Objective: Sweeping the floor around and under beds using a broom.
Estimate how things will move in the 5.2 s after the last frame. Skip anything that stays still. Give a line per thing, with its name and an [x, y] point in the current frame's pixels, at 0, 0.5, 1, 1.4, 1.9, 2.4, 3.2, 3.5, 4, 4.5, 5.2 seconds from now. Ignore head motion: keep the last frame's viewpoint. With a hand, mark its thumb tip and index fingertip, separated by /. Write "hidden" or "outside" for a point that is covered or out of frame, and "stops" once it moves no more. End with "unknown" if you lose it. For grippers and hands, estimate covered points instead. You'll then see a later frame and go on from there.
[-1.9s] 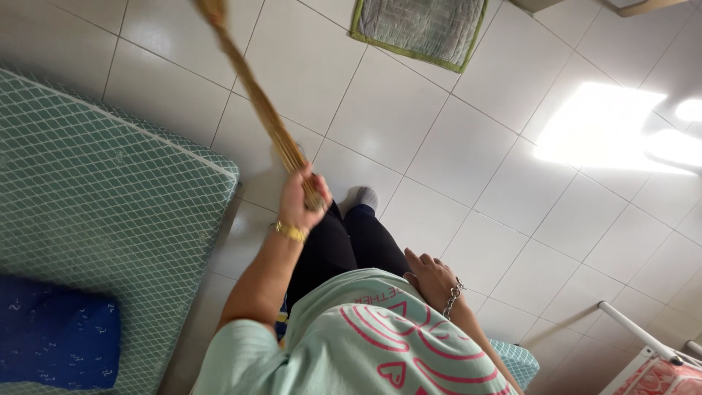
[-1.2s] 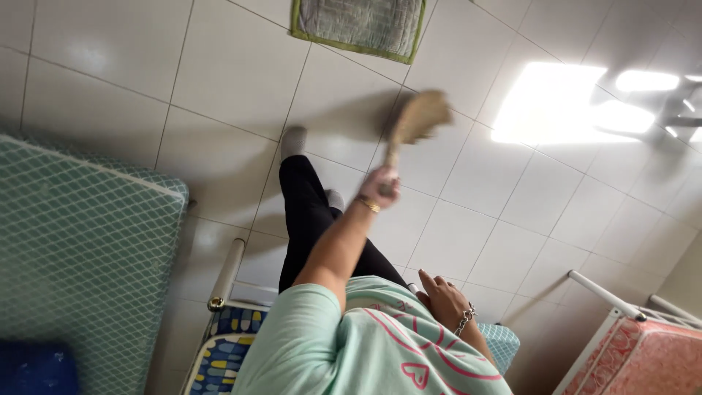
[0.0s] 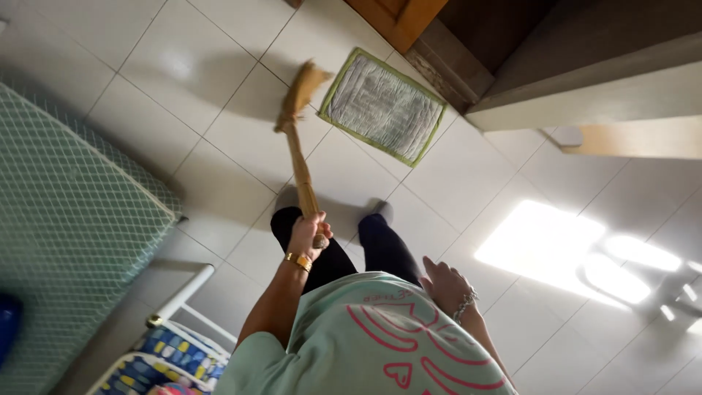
straw broom: [295, 145] [326, 141] [353, 138] [339, 149] [330, 163] [322, 174] [474, 206] [388, 153] [392, 123] [380, 105] [146, 7]
grey floor mat with green border: [383, 106] [383, 106] [383, 106] [383, 106] [383, 106] [393, 97] [553, 236] [530, 262] [516, 233] [503, 213] [376, 98]
left hand: [320, 212]/[320, 218] [340, 247]/[334, 242] [329, 216]/[319, 195] [311, 217]/[300, 203] unknown
right hand: [419, 281]/[424, 262] [434, 264]/[433, 245] [401, 242]/[402, 232] [405, 204]/[408, 203] [407, 167]/[415, 171] [397, 136]/[402, 142] [564, 271]/[563, 282] [544, 293]/[544, 296] [543, 291]/[540, 296] [503, 235]/[504, 234] [471, 201]/[471, 201]

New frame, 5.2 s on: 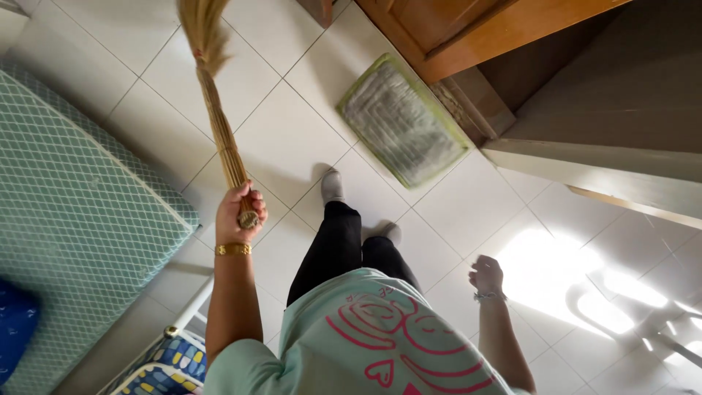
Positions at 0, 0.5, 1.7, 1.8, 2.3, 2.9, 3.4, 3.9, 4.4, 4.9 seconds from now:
straw broom: [215, 104] [317, 76] outside outside [57, 87] [313, 244] [435, 326] outside outside outside
left hand: [245, 185]/[248, 185] [337, 194]/[339, 207] [139, 17]/[144, 24] [124, 18]/[129, 26] [140, 156]/[149, 150] [325, 201]/[330, 196] [452, 300]/[454, 293] [522, 372]/[517, 365] outside outside
right hand: [477, 258]/[477, 256] [413, 225]/[414, 219] [345, 103]/[348, 97] [325, 87]/[327, 82] [273, 35]/[272, 30] [247, 34]/[239, 38] [323, 173]/[319, 176] [375, 278]/[366, 277] outside outside

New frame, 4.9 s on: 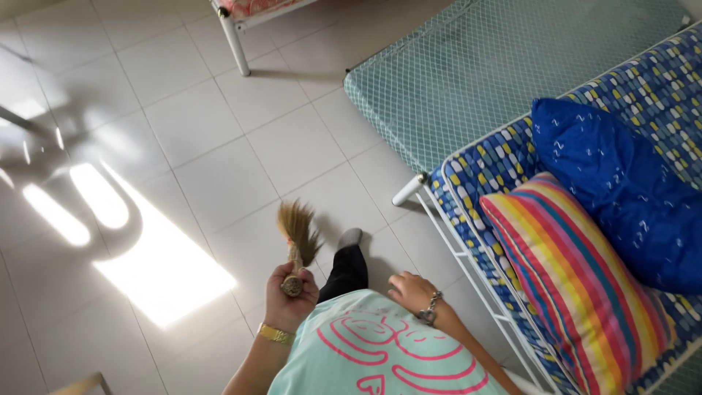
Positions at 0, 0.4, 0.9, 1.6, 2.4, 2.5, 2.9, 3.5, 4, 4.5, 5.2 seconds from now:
straw broom: [295, 248] [332, 104] outside outside outside outside outside outside outside outside [357, 2]
left hand: [292, 264]/[297, 266] [331, 130]/[332, 135] [342, 25]/[345, 29] outside outside outside outside outside outside outside outside
right hand: [389, 295]/[391, 286] [409, 191]/[410, 185] [426, 69]/[427, 64] [382, 3]/[388, 4] outside outside outside outside outside outside outside

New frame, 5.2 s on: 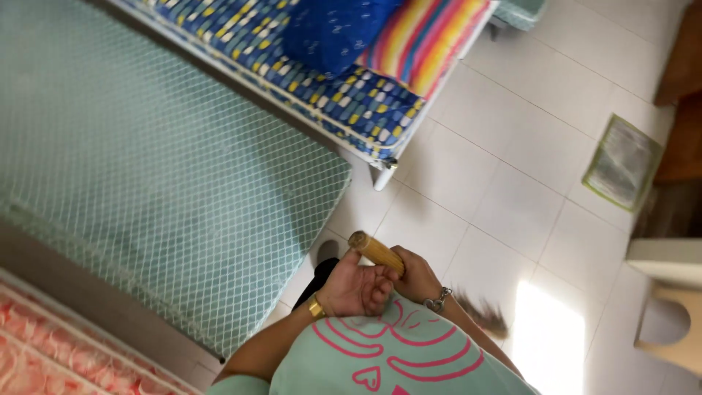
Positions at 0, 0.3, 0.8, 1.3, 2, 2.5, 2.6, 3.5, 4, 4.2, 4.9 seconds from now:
straw broom: [422, 283] [390, 230] [427, 173] [443, 161] [456, 158] [444, 140] [440, 128] [442, 130] [438, 189] [444, 202] [446, 215]
left hand: [362, 240]/[392, 277] [366, 206]/[388, 240] [405, 144]/[434, 172] [420, 126]/[446, 156] [435, 120]/[453, 148] [413, 99]/[434, 125] [403, 90]/[425, 114] [446, 74]/[442, 92] [458, 138]/[445, 156] [462, 153]/[448, 171] [465, 153]/[446, 185]
right hand: [387, 276]/[385, 258] [383, 241]/[382, 231] [417, 178]/[413, 166] [426, 166]/[424, 152] [432, 161]/[435, 146] [421, 140]/[423, 125] [415, 132]/[416, 115] [423, 112]/[437, 107] [426, 172]/[442, 168] [432, 184]/[445, 181] [433, 192]/[449, 185]

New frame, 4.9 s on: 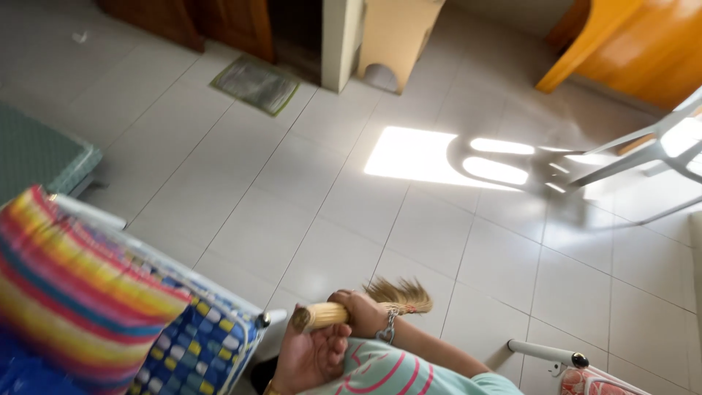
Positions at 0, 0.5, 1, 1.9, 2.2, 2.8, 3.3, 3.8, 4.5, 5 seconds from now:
straw broom: [362, 309] [380, 289] [363, 307] [357, 310] [337, 316] [289, 318] [272, 336] [258, 341] [257, 329] [255, 306]
left hand: [302, 304]/[344, 332] [325, 291]/[370, 318] [317, 294]/[365, 320] [311, 303]/[357, 330] [286, 298]/[329, 332] [244, 304]/[279, 344] [230, 318]/[264, 361] [222, 331]/[257, 373] [230, 324]/[264, 360] [222, 297]/[262, 309]
right hand: [338, 325]/[329, 306] [351, 310]/[344, 296] [346, 317]/[336, 303] [341, 318]/[332, 313] [317, 324]/[310, 312] [268, 332]/[265, 312] [251, 348]/[248, 326] [251, 357]/[243, 331] [258, 343]/[251, 321] [257, 316]/[244, 303]

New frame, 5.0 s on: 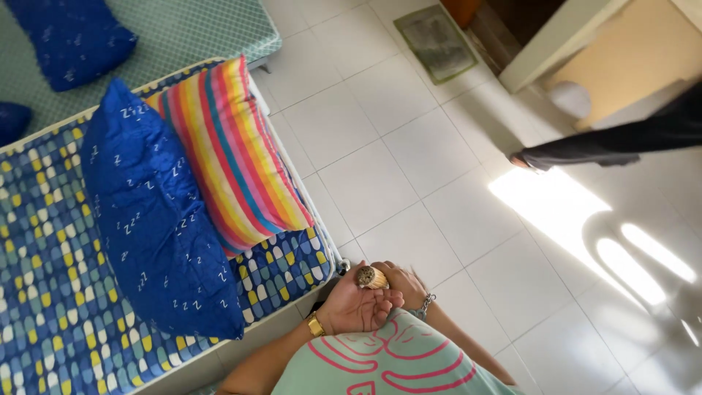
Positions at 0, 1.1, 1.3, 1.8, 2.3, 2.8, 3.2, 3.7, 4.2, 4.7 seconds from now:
straw broom: [378, 279] [338, 251] [359, 261] [409, 271] [406, 266] [429, 289] [445, 311] [475, 334] [451, 327] [386, 319]
left hand: [363, 259]/[397, 296] [303, 236]/[330, 269] [330, 237]/[352, 275] [380, 237]/[403, 273] [388, 239]/[409, 279] [416, 257]/[435, 302] [438, 292]/[458, 336] [468, 304]/[487, 355] [442, 309]/[471, 353] [377, 312]/[418, 343]
right hand: [377, 289]/[369, 270] [329, 258]/[323, 247] [348, 264]/[346, 251] [389, 273]/[389, 255] [394, 266]/[391, 252] [418, 289]/[417, 271] [437, 311]/[433, 298] [460, 333]/[461, 315] [444, 332]/[439, 315] [386, 310]/[382, 312]

